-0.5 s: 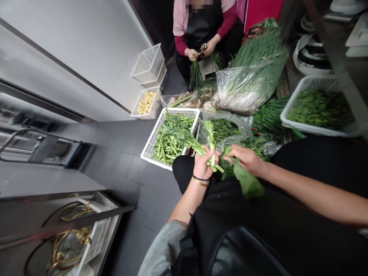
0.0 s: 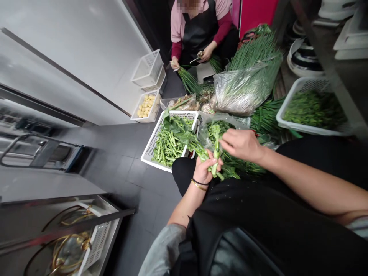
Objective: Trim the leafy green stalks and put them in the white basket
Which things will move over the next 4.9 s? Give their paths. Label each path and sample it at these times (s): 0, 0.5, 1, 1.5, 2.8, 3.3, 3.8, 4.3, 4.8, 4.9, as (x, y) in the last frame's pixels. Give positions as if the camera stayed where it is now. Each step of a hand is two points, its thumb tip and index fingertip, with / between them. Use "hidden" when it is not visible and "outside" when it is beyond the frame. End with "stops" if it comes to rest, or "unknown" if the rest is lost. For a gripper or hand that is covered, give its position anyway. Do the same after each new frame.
bunch of leafy green stalks: (198, 147) (199, 143) (200, 144) (158, 114) (200, 141) (211, 136) (159, 122) (207, 134) (208, 133) (208, 137)
thick pale green stalk: (216, 147) (219, 148) (224, 149) hidden hidden hidden hidden hidden hidden hidden
large green leaf: hidden hidden hidden hidden hidden hidden hidden (220, 111) (237, 117) (238, 117)
left hand: (217, 158)/(211, 157) (224, 162)/(216, 162) (223, 159)/(217, 159) (177, 124)/(173, 127) (211, 149)/(208, 150) (224, 152)/(218, 153) (170, 131)/(168, 131) (210, 144)/(212, 145) (218, 146)/(212, 147) (216, 147)/(212, 148)
right hand: (219, 144)/(226, 150) (220, 135)/(223, 144) (228, 137)/(232, 146) unknown

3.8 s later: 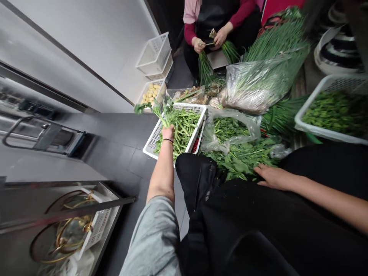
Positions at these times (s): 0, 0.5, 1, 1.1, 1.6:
bunch of leafy green stalks: (164, 115) (217, 132) (219, 131) (219, 135) (216, 143)
large green leaf: hidden (235, 107) (255, 116) (256, 116) (258, 127)
left hand: (176, 125)/(173, 125) (220, 143)/(222, 145) (229, 147)/(221, 147) (227, 147)/(221, 147) (220, 144)/(220, 149)
right hand: (253, 176)/(254, 172) (216, 133)/(223, 141) (224, 132)/(233, 144) (224, 136)/(230, 148) (227, 142)/(230, 151)

